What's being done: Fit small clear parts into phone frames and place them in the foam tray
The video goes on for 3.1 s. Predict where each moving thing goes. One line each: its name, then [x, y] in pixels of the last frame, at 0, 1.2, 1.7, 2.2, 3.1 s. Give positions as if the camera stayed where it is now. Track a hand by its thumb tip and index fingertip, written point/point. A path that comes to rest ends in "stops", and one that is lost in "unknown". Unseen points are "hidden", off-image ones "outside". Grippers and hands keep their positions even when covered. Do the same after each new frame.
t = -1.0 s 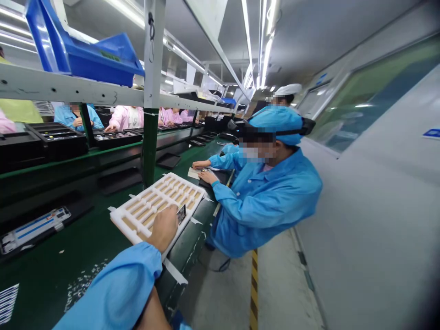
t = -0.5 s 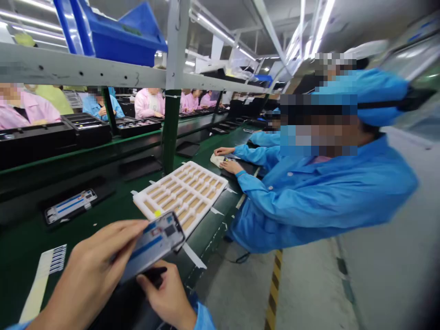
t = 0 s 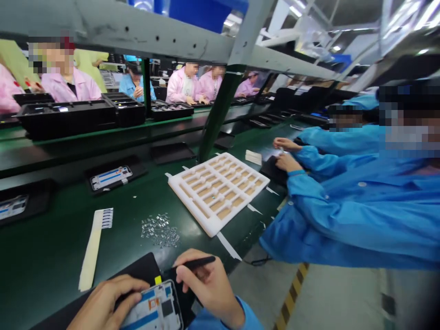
black tweezers: [192, 264] [174, 282] [175, 294] [172, 291] [193, 259]
left hand: [141, 292]/[152, 293] [147, 290]/[151, 298] [147, 288]/[153, 291] [137, 298]/[140, 284] [98, 235]/[103, 227]
right hand: [174, 267]/[171, 268] [159, 287]/[156, 288] [158, 297]/[150, 292] [159, 292]/[153, 290] [180, 256]/[176, 257]

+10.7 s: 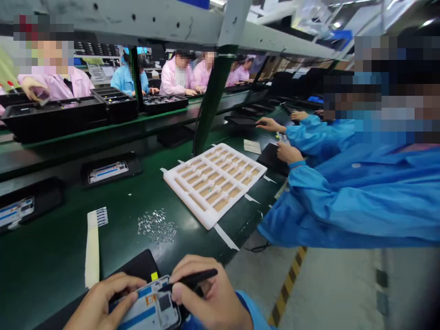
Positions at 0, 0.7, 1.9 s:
black tweezers: [191, 279] [170, 280] [172, 288]
right hand: [174, 280]/[168, 281] [155, 285]/[149, 288] [157, 292]/[147, 289]

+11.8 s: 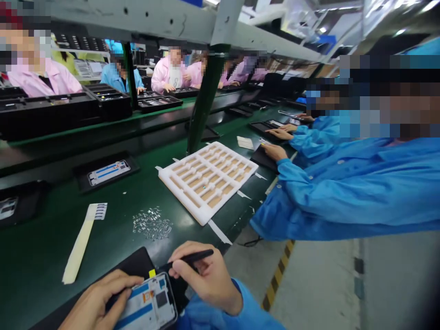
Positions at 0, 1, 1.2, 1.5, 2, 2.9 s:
phone frame with blue strips: [144, 305] [145, 314] stops
black tweezers: [187, 259] [168, 274] [168, 275] [169, 278] [168, 293] [168, 300]
left hand: [133, 287]/[146, 284] [141, 287]/[147, 284] [140, 287]/[147, 284] [142, 288]/[147, 284] [140, 288]/[145, 285] [135, 286]/[144, 282]
right hand: [172, 260]/[169, 264] [153, 280]/[149, 285] [153, 280]/[148, 286] [154, 281]/[149, 285] [153, 295]/[145, 291] [152, 298]/[143, 295]

